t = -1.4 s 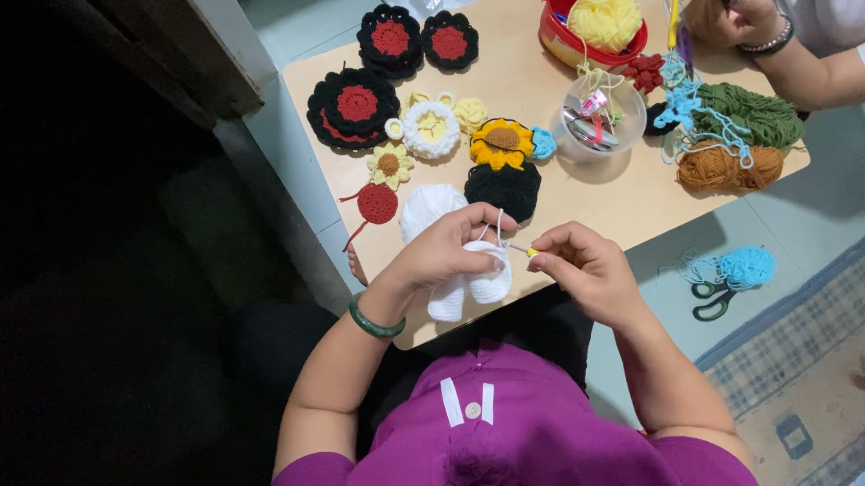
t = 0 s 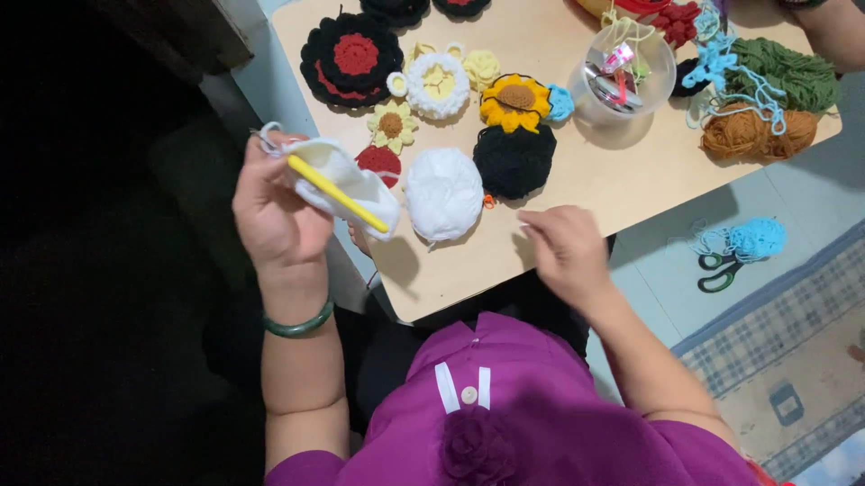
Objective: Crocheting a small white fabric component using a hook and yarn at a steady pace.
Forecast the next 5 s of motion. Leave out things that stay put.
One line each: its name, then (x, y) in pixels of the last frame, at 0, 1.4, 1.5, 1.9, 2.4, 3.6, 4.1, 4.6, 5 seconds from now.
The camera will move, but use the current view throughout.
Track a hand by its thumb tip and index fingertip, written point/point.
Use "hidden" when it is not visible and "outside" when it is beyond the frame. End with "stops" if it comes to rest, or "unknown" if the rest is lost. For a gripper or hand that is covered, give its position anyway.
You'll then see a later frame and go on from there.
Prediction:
white crochet piece: (346, 186) (475, 234) (474, 235) (469, 234) (467, 234) (461, 242) stops
yellow crochet hook: (335, 193) (495, 227) (496, 226) (493, 231) (489, 233) (486, 245) (493, 242) (493, 241) (500, 235)
left hand: (281, 158)/(282, 150) (475, 196)/(480, 195) (478, 196)/(480, 197) (475, 196)/(476, 196) (480, 204)/(478, 204) (477, 205)/(473, 212) (475, 200)/(474, 206) (479, 202)/(476, 209) (482, 203)/(480, 207)
right hand: (526, 225)/(521, 216) (501, 209)/(502, 218) (499, 210)/(501, 219) (505, 207)/(506, 204) (504, 207)/(509, 205) (501, 209)/(501, 211) (496, 213)/(495, 215) (496, 211)/(496, 213) (498, 205)/(499, 206)

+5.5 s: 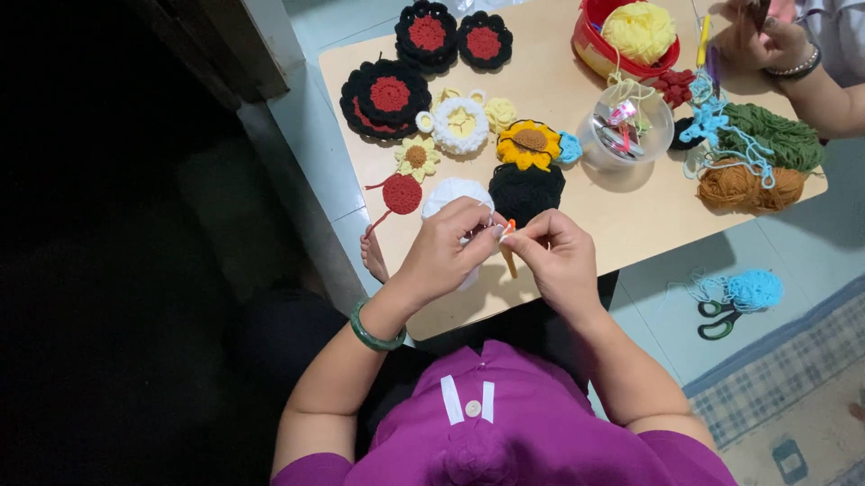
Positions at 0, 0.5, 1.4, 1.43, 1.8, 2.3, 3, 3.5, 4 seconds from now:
white crochet piece: (473, 267) (488, 247) (496, 241) (496, 241) (495, 233) (476, 240) (485, 249) (491, 271) (509, 273)
yellow crochet hook: (508, 258) hidden hidden hidden (511, 240) (516, 233) (524, 242) (535, 246) (550, 242)
orange stitch marker: (511, 225) (513, 231) (511, 228) (511, 228) (508, 221) (495, 202) hidden hidden hidden
left hand: (500, 229)/(495, 231) (502, 234)/(498, 232) (497, 236)/(501, 233) (497, 236)/(501, 233) (498, 231)/(498, 225) (485, 233)/(489, 175) (486, 236)/(482, 155) (450, 195)/(436, 188) (495, 251)/(504, 247)
right hand: (504, 234)/(516, 236) (519, 231)/(510, 231) (513, 224)/(514, 232) (513, 224)/(514, 232) (513, 218)/(512, 226) (510, 240)/(520, 207) (506, 247)/(501, 216) (512, 252)/(506, 246) (531, 249)/(523, 245)

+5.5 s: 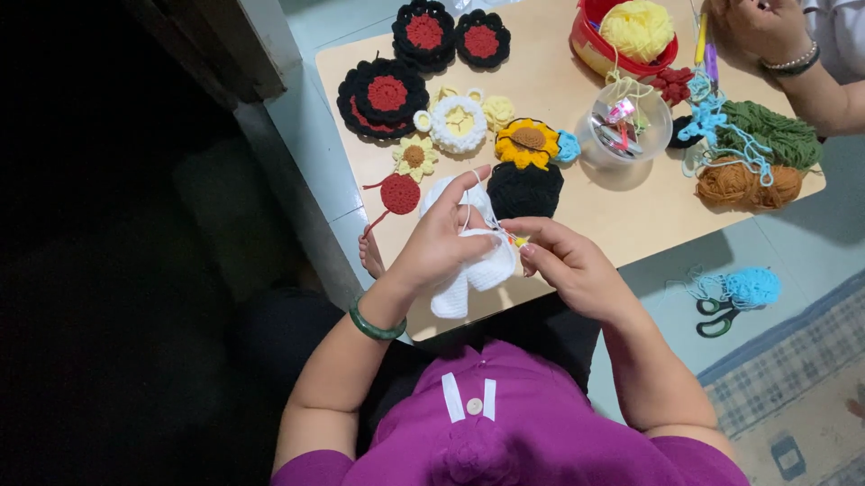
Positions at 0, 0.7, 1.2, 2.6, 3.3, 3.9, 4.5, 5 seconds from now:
white crochet piece: (476, 270) (477, 273) (476, 275) (476, 274) (488, 252) (490, 238) (484, 263) (480, 260)
orange stitch marker: (512, 240) hidden hidden (496, 232) (514, 218) (516, 214) stops
left hand: (494, 246)/(486, 171) (484, 238)/(485, 170) (484, 242)/(484, 176) (487, 248)/(485, 172) (492, 236)/(482, 172) (491, 228)/(465, 180) (499, 228)/(446, 156) (495, 226)/(451, 145)
right hand: (524, 246)/(502, 224) (527, 253)/(505, 231) (537, 254)/(504, 234) (547, 267)/(508, 240) (541, 265)/(510, 233) (530, 254)/(511, 221) (519, 252)/(517, 215) (527, 253)/(512, 218)

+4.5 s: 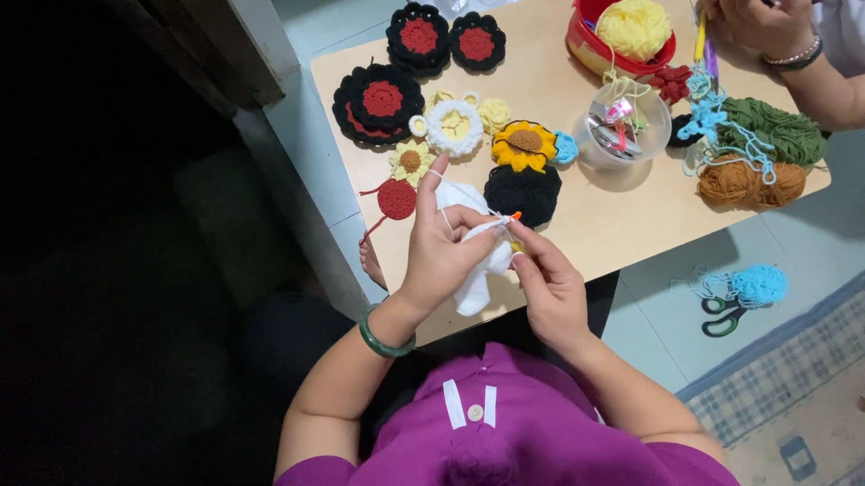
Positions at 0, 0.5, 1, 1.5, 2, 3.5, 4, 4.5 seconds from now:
white crochet piece: (482, 267) (477, 264) (483, 247) (477, 269) (497, 258) (470, 291) (489, 296) (486, 293)
yellow crochet hook: (516, 247) (518, 251) (520, 256) (522, 260) (528, 251) (544, 273) stops
orange stitch marker: (516, 216) (510, 214) (503, 221) hidden hidden (513, 271) (528, 263) (526, 268)
left hand: (497, 232)/(442, 161) (492, 230)/(447, 149) (479, 234)/(475, 157) (485, 251)/(493, 172) (513, 253)/(494, 177) (495, 271)/(506, 192) (500, 262)/(503, 188) (507, 270)/(509, 196)
right hand: (518, 256)/(515, 218) (526, 256)/(509, 222) (532, 264)/(506, 232) (530, 267)/(503, 233) (533, 254)/(526, 229) (553, 279)/(537, 262) (548, 274)/(522, 250) (546, 275)/(519, 253)

